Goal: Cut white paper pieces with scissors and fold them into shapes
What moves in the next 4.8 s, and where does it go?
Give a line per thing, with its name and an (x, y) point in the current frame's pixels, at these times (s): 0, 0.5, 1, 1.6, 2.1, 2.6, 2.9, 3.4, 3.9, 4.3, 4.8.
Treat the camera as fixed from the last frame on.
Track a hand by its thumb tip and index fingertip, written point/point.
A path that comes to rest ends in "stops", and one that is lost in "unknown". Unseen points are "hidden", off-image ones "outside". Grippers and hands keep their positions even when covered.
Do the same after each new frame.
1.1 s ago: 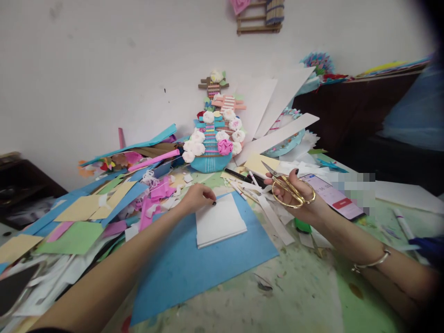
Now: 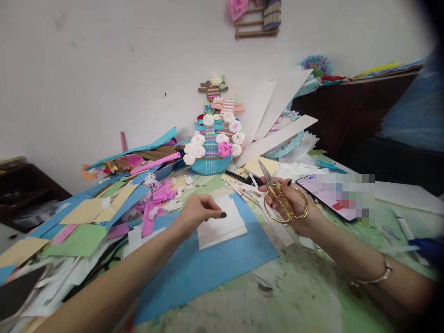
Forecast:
gold-handled scissors: (275, 190) (268, 194) (269, 200) (265, 209) (267, 211) (257, 235) (259, 227) (258, 230) (258, 234) (263, 222) (258, 239)
white tissue sheet: (222, 220) (220, 218) (217, 203) (225, 208) (232, 226) (237, 276) (227, 255) (226, 261) (224, 263) (217, 244) (210, 237)
left hand: (225, 212)/(219, 213) (208, 204)/(210, 198) (204, 191)/(206, 191) (204, 203)/(220, 199) (207, 214)/(216, 210) (235, 237)/(234, 240) (224, 222)/(221, 223) (229, 236)/(224, 233) (228, 241)/(214, 238) (218, 222)/(209, 215) (205, 214)/(204, 203)
right hand: (280, 180)/(266, 181) (270, 189)/(260, 187) (259, 201)/(261, 198) (252, 205)/(256, 204) (250, 217)/(259, 210) (241, 248)/(244, 230) (245, 241)/(247, 227) (244, 241)/(245, 227) (244, 247)/(244, 233) (255, 226)/(247, 226) (263, 243)/(242, 257)

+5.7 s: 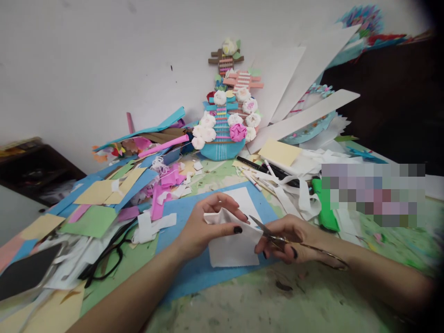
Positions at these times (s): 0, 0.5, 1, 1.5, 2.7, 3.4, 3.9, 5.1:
gold-handled scissors: (283, 241) (282, 244) (286, 238) (286, 240) (292, 212) (295, 218) (301, 222) (307, 225)
white tissue sheet: (234, 243) (237, 245) (235, 239) (233, 237) (244, 238) (245, 242) (253, 242) (269, 239)
left hand: (241, 228)/(236, 209) (249, 231)/(241, 214) (235, 229)/(237, 201) (233, 215)/(232, 212) (241, 223)/(239, 204) (241, 227)/(240, 216) (261, 225)/(269, 230) (281, 225)/(284, 225)
right hand: (286, 258)/(257, 255) (288, 260)/(257, 259) (285, 256)/(263, 254) (288, 259)/(262, 250) (271, 219)/(276, 210) (273, 223)/(280, 214) (279, 226)/(283, 216) (286, 225)/(287, 218)

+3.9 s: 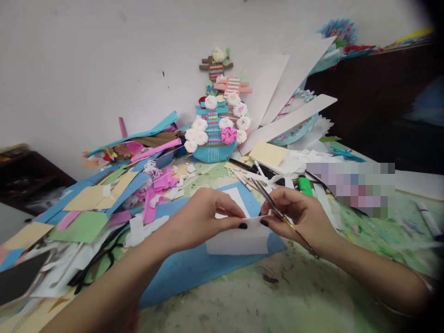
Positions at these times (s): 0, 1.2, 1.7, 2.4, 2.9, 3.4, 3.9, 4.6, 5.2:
gold-handled scissors: (282, 216) (287, 219) (289, 209) (283, 211) (279, 215) (277, 213) (270, 237) (272, 234) (271, 232)
white tissue sheet: (239, 237) (253, 234) (252, 227) (237, 218) (233, 240) (234, 245) (219, 237) (224, 247) (226, 244)
left hand: (245, 221)/(252, 225) (263, 220)/(267, 220) (231, 212)/(234, 219) (221, 183)/(224, 182) (226, 186)/(222, 198) (242, 217)/(219, 213) (220, 207)/(199, 208) (233, 224)/(206, 220) (234, 228)/(205, 222)
right hand: (262, 222)/(266, 212) (268, 220)/(269, 213) (274, 214)/(275, 206) (263, 220)/(269, 209) (260, 222)/(266, 212) (262, 224)/(265, 216) (276, 254)/(267, 233) (275, 246)/(267, 231) (272, 245)/(265, 230)

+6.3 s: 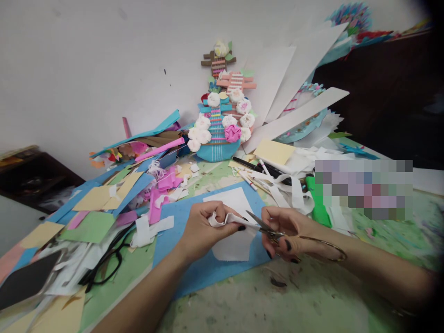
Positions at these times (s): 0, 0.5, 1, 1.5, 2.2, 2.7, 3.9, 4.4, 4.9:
left hand: (242, 224)/(214, 227) (242, 226)/(214, 227) (242, 224)/(213, 226) (239, 224)/(213, 222) (238, 222)/(213, 222) (236, 222)/(212, 223) (234, 224)/(210, 222) (232, 229)/(213, 221) (236, 228)/(216, 225)
right hand: (280, 246)/(275, 231) (285, 254)/(274, 231) (279, 262)/(273, 231) (286, 253)/(273, 234) (286, 256)/(271, 233) (279, 258)/(272, 233) (277, 272)/(272, 233) (297, 268)/(272, 236) (298, 275)/(267, 228)

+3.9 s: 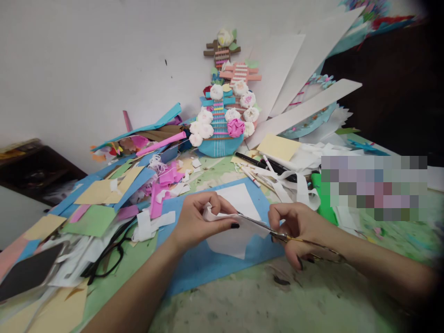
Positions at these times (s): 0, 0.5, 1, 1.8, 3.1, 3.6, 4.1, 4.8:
gold-handled scissors: (281, 236) (283, 240) (284, 242) (284, 239) (283, 242) (286, 243) (285, 246) (283, 247)
white tissue sheet: (234, 237) (239, 237) (240, 234) (236, 231) (241, 238) (245, 238) (249, 241) (250, 245)
left hand: (237, 221)/(213, 219) (236, 226)/(215, 218) (240, 225)/(219, 221) (237, 221)/(221, 214) (245, 228)/(229, 221) (237, 221)/(238, 218) (245, 233)/(245, 228) (244, 237)/(244, 233)
right hand: (282, 271)/(276, 231) (305, 269)/(276, 234) (306, 276)/(272, 226) (297, 268)/(272, 222) (291, 277)/(272, 223) (305, 288)/(270, 225) (313, 282)/(271, 229) (315, 300)/(270, 232)

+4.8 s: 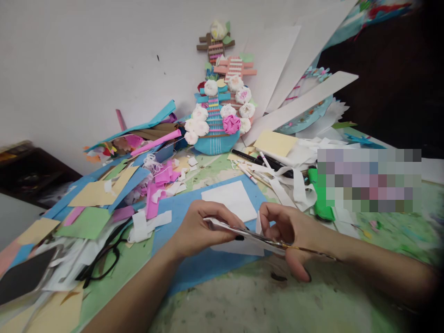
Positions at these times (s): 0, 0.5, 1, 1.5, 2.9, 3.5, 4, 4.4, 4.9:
white tissue sheet: (245, 243) (245, 238) (249, 243) (249, 243) (250, 247) (247, 250) (249, 252) (258, 255) (257, 253)
left hand: (239, 235)/(239, 231) (239, 232)/(237, 227) (244, 238)/(245, 236) (242, 240)/(245, 237) (244, 243)/(243, 243) (251, 247)/(251, 247) (252, 248)/(249, 248) (256, 251)/(253, 253) (254, 254)/(254, 250)
right hand: (310, 297)/(266, 228) (313, 301)/(269, 225) (311, 297)/(266, 230) (313, 309)/(269, 229) (300, 298)/(270, 230) (308, 285)/(266, 230) (300, 296)/(267, 230) (304, 286)/(266, 233) (299, 284)/(267, 233)

